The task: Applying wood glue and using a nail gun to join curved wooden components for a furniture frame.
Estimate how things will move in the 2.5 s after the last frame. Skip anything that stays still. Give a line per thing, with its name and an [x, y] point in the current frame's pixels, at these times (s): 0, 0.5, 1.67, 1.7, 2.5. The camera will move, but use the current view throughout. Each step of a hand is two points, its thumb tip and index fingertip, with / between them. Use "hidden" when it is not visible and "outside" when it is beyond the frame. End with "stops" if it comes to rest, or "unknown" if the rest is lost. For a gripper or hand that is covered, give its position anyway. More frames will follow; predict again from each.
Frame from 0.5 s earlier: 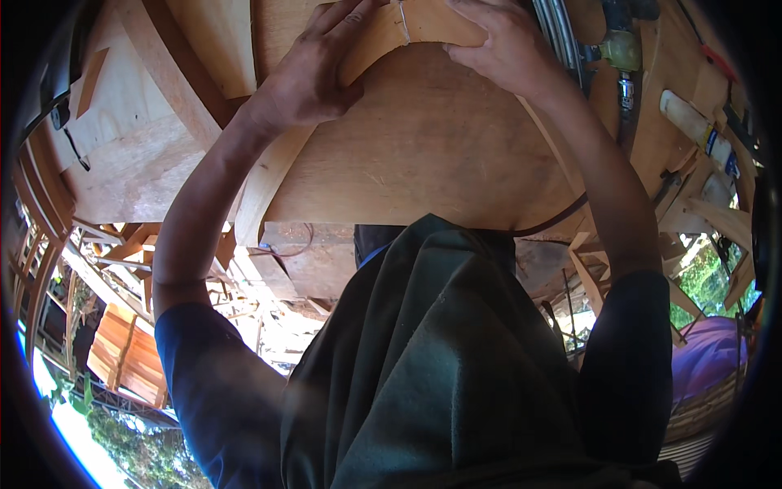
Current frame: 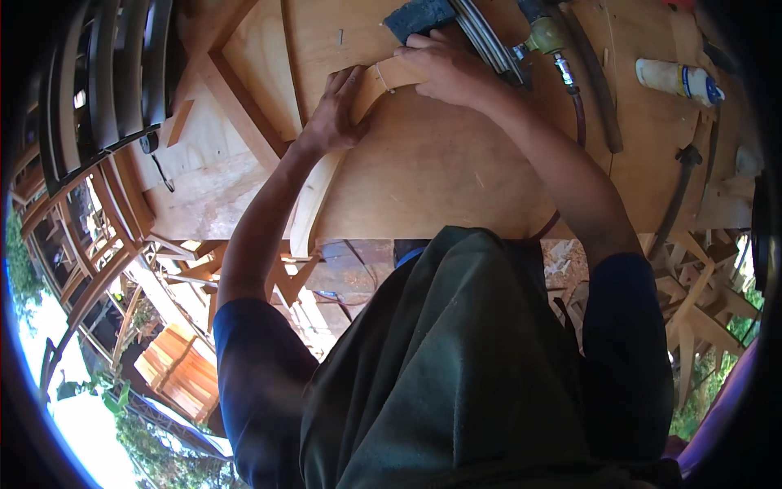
blue rectangular block: [419, 18] [419, 18] [417, 37] [421, 33] [435, 155]
right hand: [424, 86]/[399, 53] [426, 86]/[402, 52] [405, 43]/[416, 22] [407, 29]/[421, 9] [459, 136]/[482, 98]

